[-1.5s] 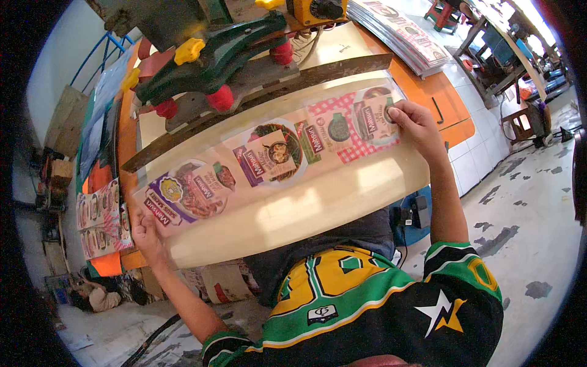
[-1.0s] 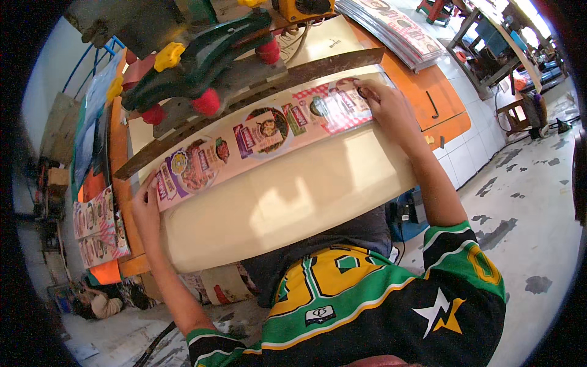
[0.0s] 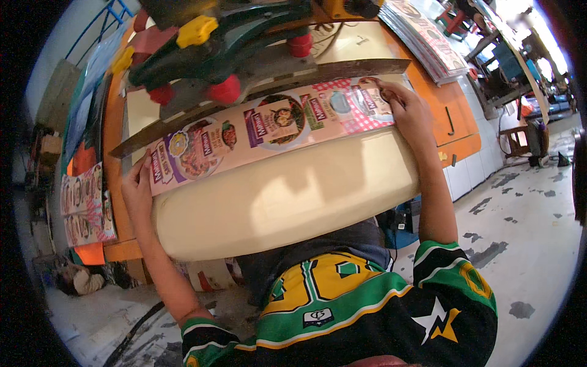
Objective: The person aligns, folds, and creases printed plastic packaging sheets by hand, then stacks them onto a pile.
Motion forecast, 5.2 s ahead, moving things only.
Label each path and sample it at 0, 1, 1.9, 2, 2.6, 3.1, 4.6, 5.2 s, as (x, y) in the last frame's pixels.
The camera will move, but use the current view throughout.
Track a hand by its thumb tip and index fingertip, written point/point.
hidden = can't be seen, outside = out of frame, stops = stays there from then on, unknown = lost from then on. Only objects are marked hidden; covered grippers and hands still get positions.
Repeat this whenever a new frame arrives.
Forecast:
long pink printed packaging sheet in clear plastic: (273, 125) (259, 128) (272, 125) stops
left hand: (147, 161)/(147, 152) (151, 159)/(152, 150) (149, 167)/(150, 158) (149, 169)/(149, 160) (165, 191)/(156, 176) stops
right hand: (389, 96)/(382, 85) (394, 93)/(389, 83) (388, 96)/(383, 88) (388, 96)/(383, 89) (392, 106)/(387, 96) stops

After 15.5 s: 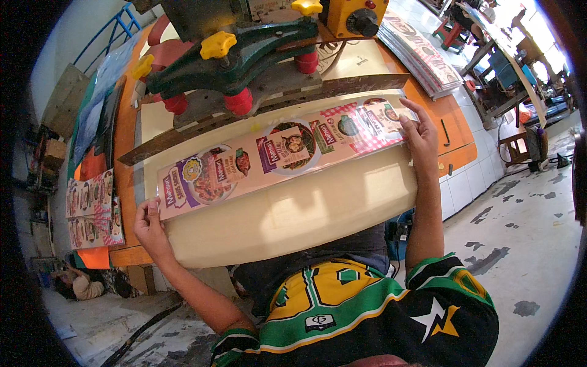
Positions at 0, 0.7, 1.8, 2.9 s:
left hand: (150, 201)/(158, 203) (150, 199)/(155, 204) (156, 215)/(152, 216) (152, 218)/(147, 220)
right hand: (401, 117)/(401, 102) (400, 118)/(395, 109) (428, 113)/(416, 106) (427, 116)/(416, 114)

